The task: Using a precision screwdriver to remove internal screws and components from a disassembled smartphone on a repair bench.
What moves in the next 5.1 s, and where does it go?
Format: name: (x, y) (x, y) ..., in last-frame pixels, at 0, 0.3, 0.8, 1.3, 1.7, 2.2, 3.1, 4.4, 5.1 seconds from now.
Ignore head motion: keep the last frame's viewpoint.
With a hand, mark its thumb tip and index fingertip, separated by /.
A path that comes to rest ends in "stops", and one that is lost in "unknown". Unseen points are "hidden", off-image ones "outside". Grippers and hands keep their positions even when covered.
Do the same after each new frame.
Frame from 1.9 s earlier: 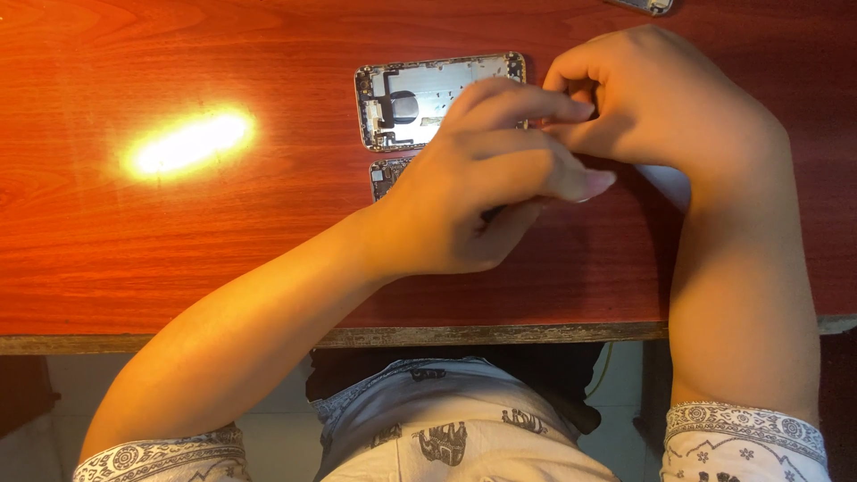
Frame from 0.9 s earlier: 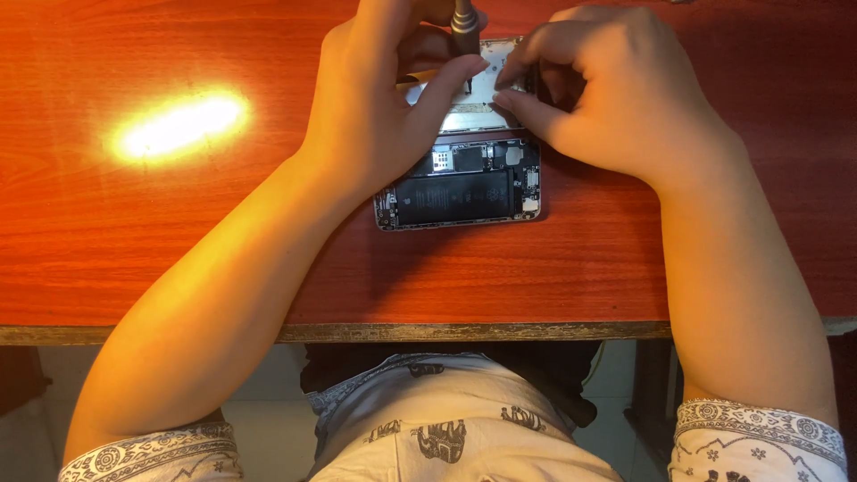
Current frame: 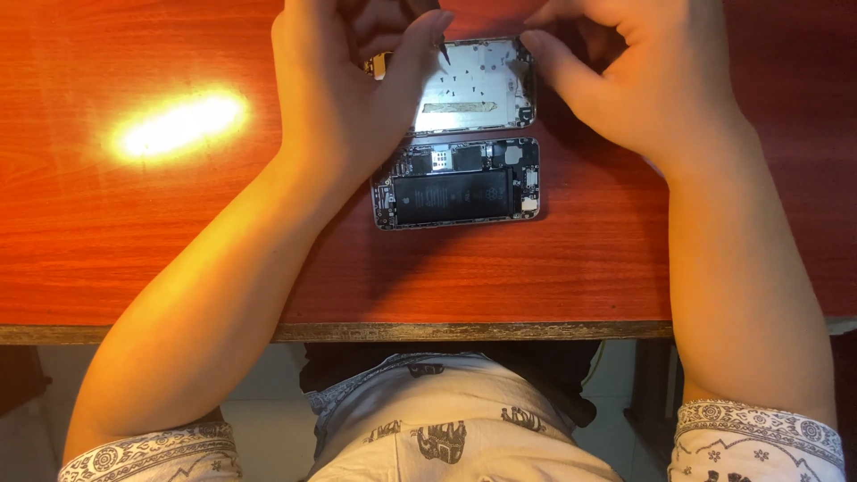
precision screwdriver with metal handle: (424, 7) (448, 21) (460, 23) (483, 43) (491, 54) (482, 46) (480, 46) (543, 159) (549, 154)
left hand: (439, 15)/outside (466, 40)/outside (477, 48)/(452, 11) (497, 70)/(470, 2) (505, 72)/outside (499, 70)/outside (494, 70)/outside (546, 185)/(567, 108) (550, 177)/(578, 107)
right hand: (531, 37)/(534, 31) (519, 55)/(528, 48) (508, 76)/(512, 66) (483, 104)/(493, 96) (487, 97)/(523, 97) (489, 99)/(508, 94) (493, 110)/(493, 93) (553, 152)/(603, 143) (548, 151)/(600, 145)

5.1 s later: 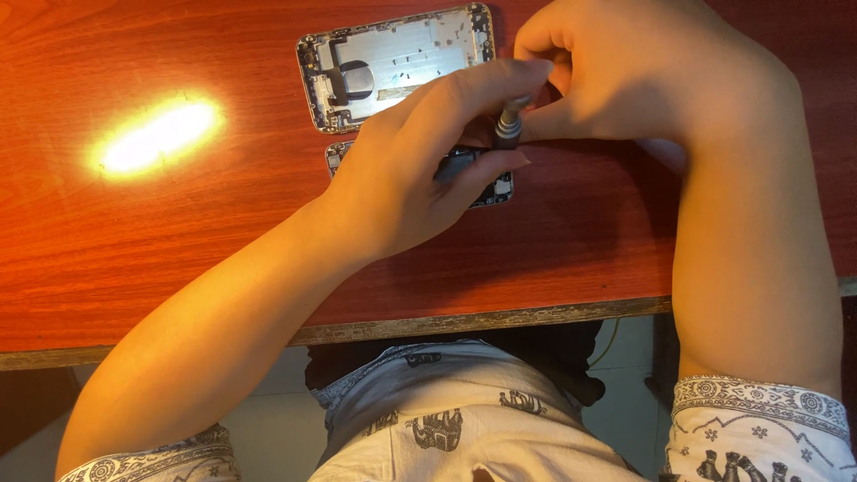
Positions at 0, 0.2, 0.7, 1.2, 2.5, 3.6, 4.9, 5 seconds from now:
precision screwdriver with metal handle: (508, 130) hidden hidden hidden (411, 25) outside (400, 14) (400, 14)
left hand: (515, 154)/(528, 75) (561, 188)/(561, 171) (502, 144)/(553, 186) (568, 191)/(544, 197) (426, 57)/(409, 2) (386, 13)/outside (423, 43)/outside (424, 42)/outside
right hand: (517, 126)/(569, 113) (520, 130)/(549, 120) (534, 134)/(571, 113) (535, 125)/(575, 110) (499, 142)/(558, 109) (459, 71)/(472, 58) (434, 87)/(446, 80) (435, 88)/(445, 74)

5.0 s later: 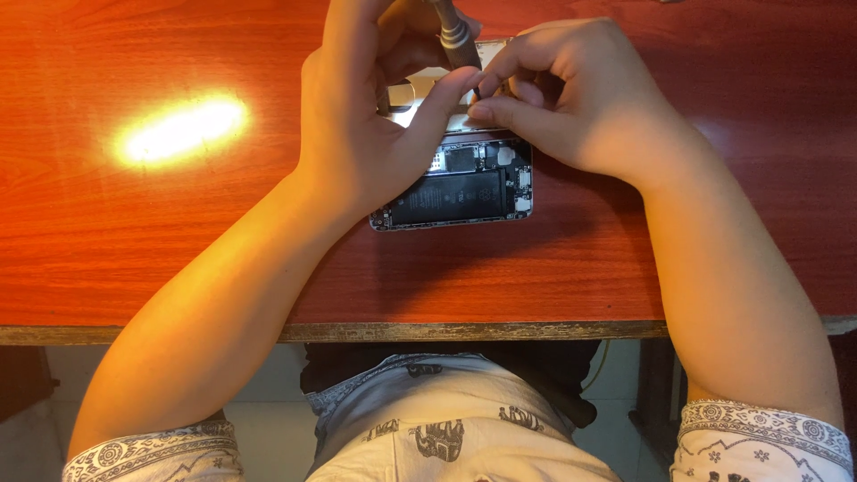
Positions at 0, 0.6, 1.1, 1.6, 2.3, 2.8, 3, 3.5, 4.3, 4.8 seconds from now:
precision screwdriver with metal handle: (459, 44) (498, 122) (530, 163) (535, 168) (530, 163) (526, 160) (524, 158) (410, 18) (469, 64) (475, 71)
left hand: (474, 70)/(430, 2) (511, 152)/(493, 60) (527, 188)/(549, 121) (529, 189)/(557, 131) (593, 238)/(571, 252) (571, 217)/(600, 204) (535, 172)/(557, 117) (425, 15)/(414, 29) (485, 89)/(444, 11) (489, 93)/(457, 14)
right hand: (471, 111)/(482, 99) (529, 153)/(577, 149) (543, 151)/(576, 148) (551, 157)/(584, 149) (552, 152)/(581, 148) (577, 155)/(584, 148) (556, 164)/(577, 147) (529, 144)/(574, 132) (472, 130)/(492, 127) (471, 129)/(489, 120)

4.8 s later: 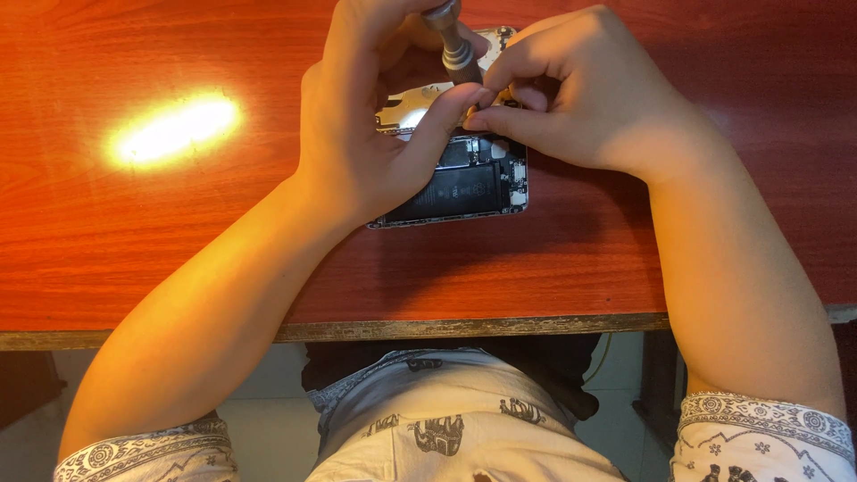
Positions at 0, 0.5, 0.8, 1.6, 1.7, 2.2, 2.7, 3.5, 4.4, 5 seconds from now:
precision screwdriver with metal handle: (461, 62) (457, 66) (476, 96) (521, 170) (522, 173) hidden hidden hidden (434, 38) (417, 28)
left hand: (477, 85)/(439, 2) (476, 97)/(430, 4) (497, 131)/(465, 29) (521, 198)/(535, 130) (522, 199)/(539, 134) (581, 219)/(566, 244) (580, 224)/(571, 243) (586, 243)/(568, 255) (437, 52)/(394, 20) (428, 32)/(407, 27)
right hand: (463, 121)/(481, 112) (530, 111)/(551, 92) (521, 138)/(560, 131) (543, 156)/(571, 141) (543, 160)/(567, 142) (567, 153)/(570, 149) (570, 150)/(568, 143) (569, 153)/(567, 146) (528, 165)/(567, 147) (512, 104)/(534, 96)

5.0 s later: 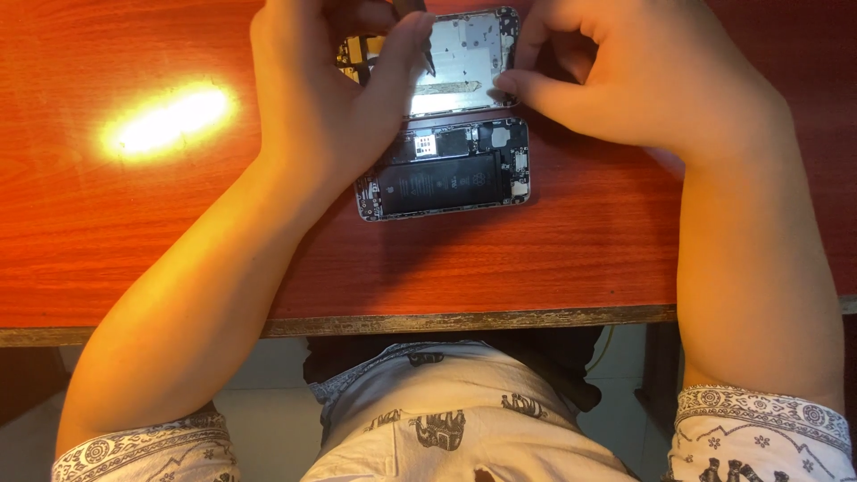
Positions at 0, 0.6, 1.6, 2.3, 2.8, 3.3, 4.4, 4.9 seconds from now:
precision screwdriver with metal handle: (410, 9) (439, 24) (458, 44) (446, 33) (424, 13) (437, 25) (435, 25) (456, 54)
left hand: (422, 14)/(399, 9) (452, 52)/(405, 2) (464, 56)/outside (459, 52)/outside (447, 47)/outside (453, 50)/outside (452, 50)/outside (467, 83)/(433, 8)
right hand: (512, 90)/(535, 81) (464, 107)/(478, 90) (473, 99)/(511, 87) (463, 95)/(485, 77) (519, 55)/(526, 25) (461, 102)/(480, 99) (492, 77)/(491, 43) (513, 125)/(576, 113)

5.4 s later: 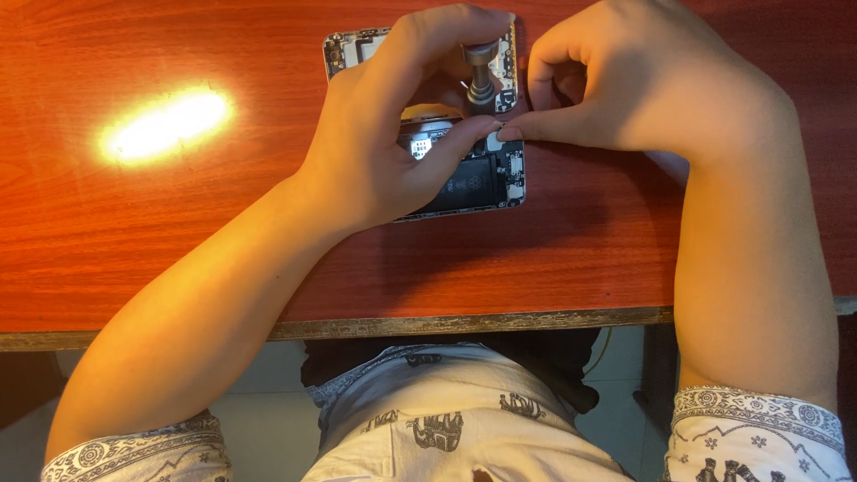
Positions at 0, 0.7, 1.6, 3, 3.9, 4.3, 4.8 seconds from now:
precision screwdriver with metal handle: (481, 94) hidden hidden (405, 3) (440, 35) (438, 34) (430, 31)
left hand: (497, 124)/(493, 31) (527, 142)/(522, 159) (536, 154)/(519, 176) (415, 23)/outside (460, 58)/outside (459, 60)/outside (453, 56)/outside
right hand: (502, 133)/(570, 121) (514, 126)/(574, 120) (529, 123)/(565, 123) (504, 123)/(564, 114) (453, 101)/(499, 102) (453, 103)/(477, 100) (465, 121)/(444, 58)

